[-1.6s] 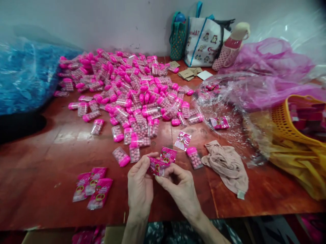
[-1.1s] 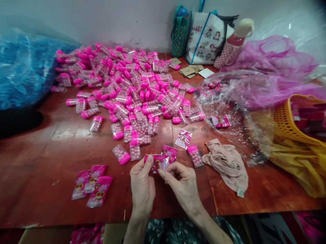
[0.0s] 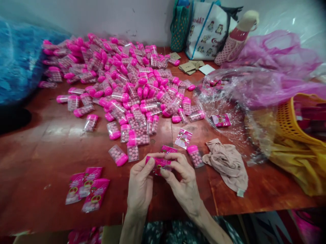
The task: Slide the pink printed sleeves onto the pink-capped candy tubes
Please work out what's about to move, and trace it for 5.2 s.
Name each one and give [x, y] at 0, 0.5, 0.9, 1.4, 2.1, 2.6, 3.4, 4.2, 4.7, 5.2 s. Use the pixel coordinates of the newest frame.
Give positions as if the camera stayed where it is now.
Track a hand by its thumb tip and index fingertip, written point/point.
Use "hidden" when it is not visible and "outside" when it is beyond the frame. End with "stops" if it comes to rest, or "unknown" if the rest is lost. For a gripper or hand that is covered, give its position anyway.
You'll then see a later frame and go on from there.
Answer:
pink printed sleeve: [159, 165] [159, 160] [160, 160] [161, 157] [162, 158] [162, 154] [163, 148] [166, 148] [171, 147] [170, 145]
pink-capped candy tube: [195, 156] [194, 156] [188, 158] [182, 161] [182, 164] [180, 161] [179, 162] [181, 165] [181, 162] [176, 163]
left hand: [156, 158]/[159, 153] [152, 153]/[154, 151] [155, 152]/[158, 149] [159, 149]/[161, 145] [159, 152]/[163, 148] [164, 154]/[156, 147] [174, 157]/[175, 158] [179, 159]/[184, 158] [174, 157]/[180, 155] [174, 158]/[177, 154]
right hand: [162, 170]/[160, 164] [192, 162]/[198, 152] [191, 163]/[190, 159] [184, 164]/[182, 162] [185, 168]/[182, 165] [183, 166]/[181, 161] [179, 170]/[175, 166] [176, 170]/[174, 170] [179, 167]/[175, 174] [186, 154]/[181, 150]

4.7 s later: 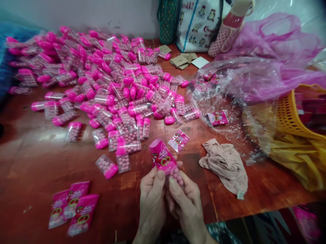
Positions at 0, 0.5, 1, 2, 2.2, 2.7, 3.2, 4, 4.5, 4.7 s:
pink printed sleeve: [162, 156] [161, 153] [165, 153] [184, 150] [176, 154] [168, 143] [171, 138] stops
pink-capped candy tube: [174, 174] [168, 175] [166, 171] [170, 167] [169, 169] [163, 162] [170, 158] [170, 158] stops
left hand: [166, 169]/[172, 164] [167, 168]/[170, 163] [176, 173]/[175, 174] [172, 171]/[177, 174] [169, 168]/[174, 167] [166, 161]/[169, 164] [171, 157]/[172, 158] [172, 156]/[174, 163] stops
right hand: [171, 180]/[168, 187] [179, 165]/[173, 160] [175, 156]/[170, 169] [171, 155]/[165, 162] [160, 162]/[157, 164] [170, 158]/[161, 165] [181, 160]/[175, 152] [181, 155]/[173, 154] [181, 156]/[172, 154] [179, 155]/[174, 164]

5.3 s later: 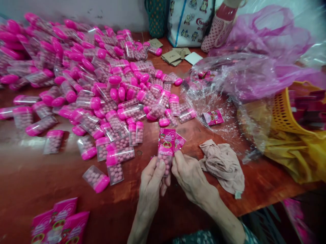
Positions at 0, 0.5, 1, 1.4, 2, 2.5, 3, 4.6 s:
pink printed sleeve: [167, 144] [158, 142] [163, 143] [160, 142] [163, 144] [172, 144] [171, 144] [170, 151]
pink-capped candy tube: [165, 163] [158, 160] [162, 161] [161, 160] [163, 164] [168, 163] [166, 164] [164, 169]
left hand: [166, 161]/[168, 168] [160, 161]/[162, 169] [164, 163]/[166, 168] [161, 161]/[165, 168] [163, 163]/[167, 169] [170, 166]/[172, 174] [168, 164]/[171, 172] [158, 166]/[164, 163]
right hand: [175, 161]/[171, 168] [169, 169]/[168, 180] [172, 164]/[166, 166] [171, 159]/[169, 169] [173, 160]/[172, 170] [177, 148]/[170, 153] [174, 156]/[166, 158] [161, 162]/[158, 162]

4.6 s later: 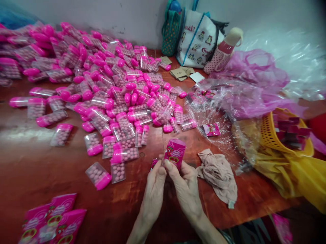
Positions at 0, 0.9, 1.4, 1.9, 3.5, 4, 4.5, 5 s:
pink printed sleeve: [174, 154] [166, 157] [162, 161] [165, 162] hidden [62, 243] stops
pink-capped candy tube: [169, 169] [180, 174] [176, 178] [171, 177] hidden outside stops
pink printed sleeve: [179, 149] [179, 149] [179, 149] [179, 149] [179, 149] [179, 149] [179, 149] [177, 156]
beige cloth: [218, 175] [218, 175] [218, 175] [218, 175] [218, 170] [217, 173] [229, 182] [229, 182]
left hand: [164, 166]/[167, 165] [177, 164]/[172, 161] [177, 166]/[181, 165] [179, 170]/[186, 172] unknown
right hand: [167, 163]/[163, 163] [182, 185]/[174, 175] [175, 190]/[171, 173] unknown

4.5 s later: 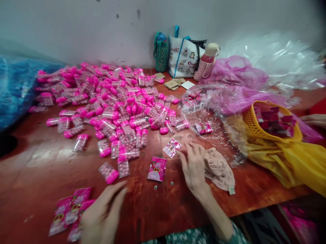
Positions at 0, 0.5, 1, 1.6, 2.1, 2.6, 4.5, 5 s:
pink printed sleeve: [172, 148] [172, 152] [176, 146] [165, 157] [160, 159] [154, 160] hidden hidden
pink-capped candy tube: [108, 173] [108, 173] [108, 173] [108, 173] [108, 173] [108, 173] [136, 150] [136, 149]
right hand: [181, 152]/[184, 145] [177, 145]/[176, 150] [179, 147]/[174, 143] [166, 162]/[167, 153] [163, 162]/[166, 177] [159, 159]/[158, 171] unknown

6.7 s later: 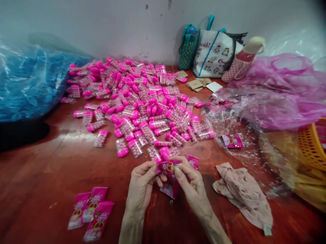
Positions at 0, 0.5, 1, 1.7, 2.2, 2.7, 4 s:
pink printed sleeve: [169, 167] [166, 173] [155, 169] [149, 167] [155, 171] [158, 169] [158, 166]
pink-capped candy tube: [169, 152] [169, 152] [169, 152] [171, 157] [176, 169] [177, 171] [174, 181]
left hand: [160, 167]/[160, 165] [158, 168]/[156, 165] [153, 168]/[150, 163] [150, 166]/[146, 160] [155, 168]/[154, 162] [146, 163]/[155, 163] [170, 176]/[167, 170]
right hand: [176, 169]/[169, 178] [166, 183]/[164, 187] [175, 170]/[172, 172] [172, 162]/[168, 150] [174, 176]/[168, 162] [173, 176]/[171, 164] [166, 188]/[170, 168]

